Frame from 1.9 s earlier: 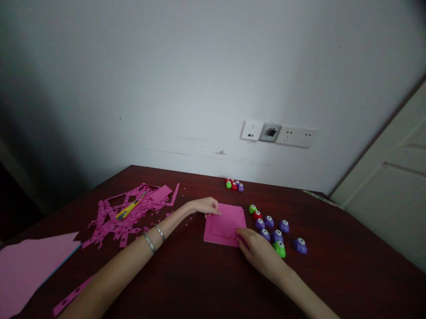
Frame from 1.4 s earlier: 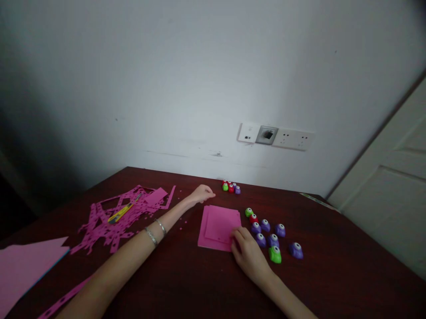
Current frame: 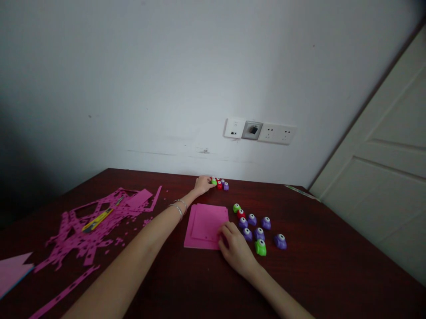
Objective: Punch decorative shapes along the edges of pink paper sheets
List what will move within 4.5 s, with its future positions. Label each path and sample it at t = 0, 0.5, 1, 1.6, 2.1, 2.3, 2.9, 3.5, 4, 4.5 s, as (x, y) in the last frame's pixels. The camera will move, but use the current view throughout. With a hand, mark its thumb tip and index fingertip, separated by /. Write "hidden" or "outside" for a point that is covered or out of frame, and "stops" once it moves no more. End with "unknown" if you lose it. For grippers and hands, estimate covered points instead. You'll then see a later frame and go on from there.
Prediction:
pink paper sheet with punched edges: (210, 222) (209, 224) (210, 228) (209, 234) (209, 234) (209, 234) (206, 225) (209, 222) stops
green craft punch: (214, 182) (208, 194) (203, 219) (208, 224) (208, 223) (209, 224) (214, 241) (207, 246) (213, 243) (212, 243)
left hand: (216, 185)/(212, 186) (208, 200)/(206, 195) (203, 227)/(203, 217) (207, 232)/(207, 222) (207, 230)/(207, 223) (207, 230)/(207, 224) (195, 212)/(195, 207) (199, 214)/(198, 204) stops
right hand: (224, 238)/(218, 239) (223, 239)/(217, 239) (224, 239)/(218, 239) (217, 230)/(218, 234) (208, 225)/(213, 235) (208, 226)/(212, 235) (214, 242)/(219, 253) (211, 252)/(210, 255) (217, 248)/(215, 251) (216, 250)/(212, 252)

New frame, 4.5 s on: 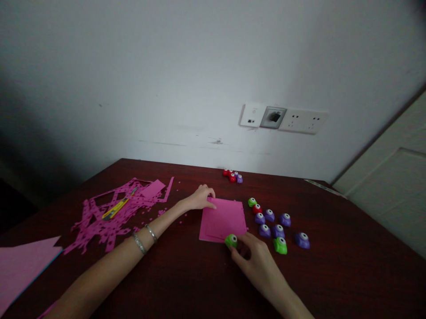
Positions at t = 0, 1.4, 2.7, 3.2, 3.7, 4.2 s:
green craft punch: (231, 241) (239, 236) (241, 236) (241, 237) (238, 237) (232, 237)
left hand: (216, 209)/(214, 200) (214, 199)/(210, 200) (215, 200)/(210, 200) (215, 200)/(212, 201) (218, 204)/(216, 204) (220, 204)/(216, 204)
right hand: (235, 247)/(230, 248) (238, 238)/(242, 248) (240, 237)/(244, 249) (241, 237)/(245, 250) (238, 237)/(243, 250) (233, 236)/(237, 248)

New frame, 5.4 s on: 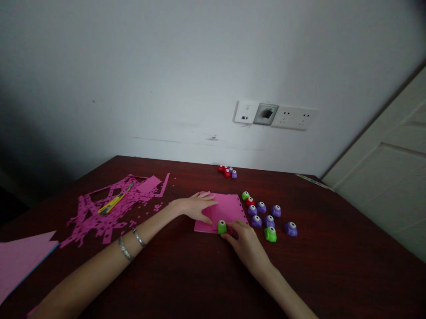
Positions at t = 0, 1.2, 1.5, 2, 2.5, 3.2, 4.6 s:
green craft punch: (222, 227) (221, 229) (221, 228) (221, 227) (221, 227) (220, 228) (224, 238)
right hand: (225, 234)/(224, 231) (219, 222)/(234, 233) (219, 222)/(233, 230) (217, 222)/(230, 232) (216, 222)/(229, 230) (215, 223)/(230, 232) (224, 241)/(230, 247)

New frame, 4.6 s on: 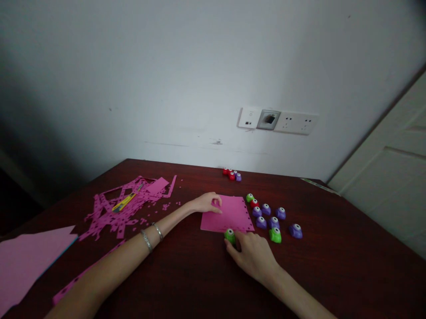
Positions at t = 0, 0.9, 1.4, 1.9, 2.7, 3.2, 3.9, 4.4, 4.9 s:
pink paper sheet with punched edges: (233, 214) (228, 211) (227, 212) (224, 213) (226, 210) (227, 208) (228, 210) (227, 211) (226, 214)
green craft punch: (230, 236) (295, 242) stops
red craft punch: (226, 172) (226, 172) (226, 172) (226, 172) (226, 172) (226, 170) (223, 167) (215, 178) (214, 197)
left hand: (223, 214)/(220, 207) (218, 212)/(219, 204) (215, 211)/(219, 207) (215, 210)/(220, 208) (221, 174)/(219, 171) (227, 172)/(225, 170) (226, 171)/(223, 170) (216, 182)/(214, 179) (215, 204)/(212, 199)
right hand: (230, 238)/(236, 245) (293, 246)/(300, 254) (269, 239)/(269, 244) (231, 226)/(230, 227) stops

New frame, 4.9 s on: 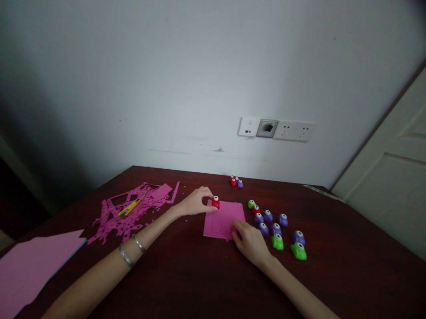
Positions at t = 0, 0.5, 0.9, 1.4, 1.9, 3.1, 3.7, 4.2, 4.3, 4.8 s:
pink paper sheet with punched edges: (228, 219) (227, 220) (227, 220) (227, 220) (228, 216) (228, 212) (230, 204) stops
red craft punch: (216, 202) (223, 211) (225, 213) (229, 212) (230, 230) (231, 226) (238, 221) stops
left hand: (217, 209)/(215, 204) (223, 220)/(222, 214) (221, 222)/(223, 215) (217, 218)/(219, 208) (218, 206)/(215, 201) (216, 202)/(212, 203) stops
right hand: (236, 231)/(232, 232) (230, 218)/(232, 224) (223, 216)/(230, 223) (229, 215)/(235, 224) (231, 234)/(235, 242) (232, 230)/(235, 241) (237, 227)/(244, 238) stops

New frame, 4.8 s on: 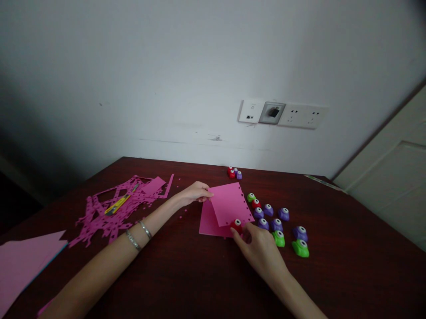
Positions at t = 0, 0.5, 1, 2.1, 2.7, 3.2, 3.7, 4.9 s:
pink paper sheet with punched edges: (230, 204) (234, 207) (236, 207) (234, 213) (234, 213) (233, 212) (232, 208) (232, 208)
red craft punch: (236, 226) (232, 228) (230, 228) (226, 231) (225, 230) (224, 231) (224, 232) (223, 229)
left hand: (214, 196)/(208, 196) (217, 199)/(214, 199) (221, 199)/(218, 200) (217, 206)/(215, 206) (216, 207)/(215, 209) (218, 200)/(217, 204) (226, 209)/(217, 221) (234, 224)/(216, 230)
right hand: (235, 229)/(241, 239) (231, 232)/(237, 241) (230, 232)/(235, 240) (231, 238)/(234, 234) (228, 238)/(229, 236) (230, 225)/(236, 236) (222, 224)/(239, 236) (222, 225)/(232, 229)

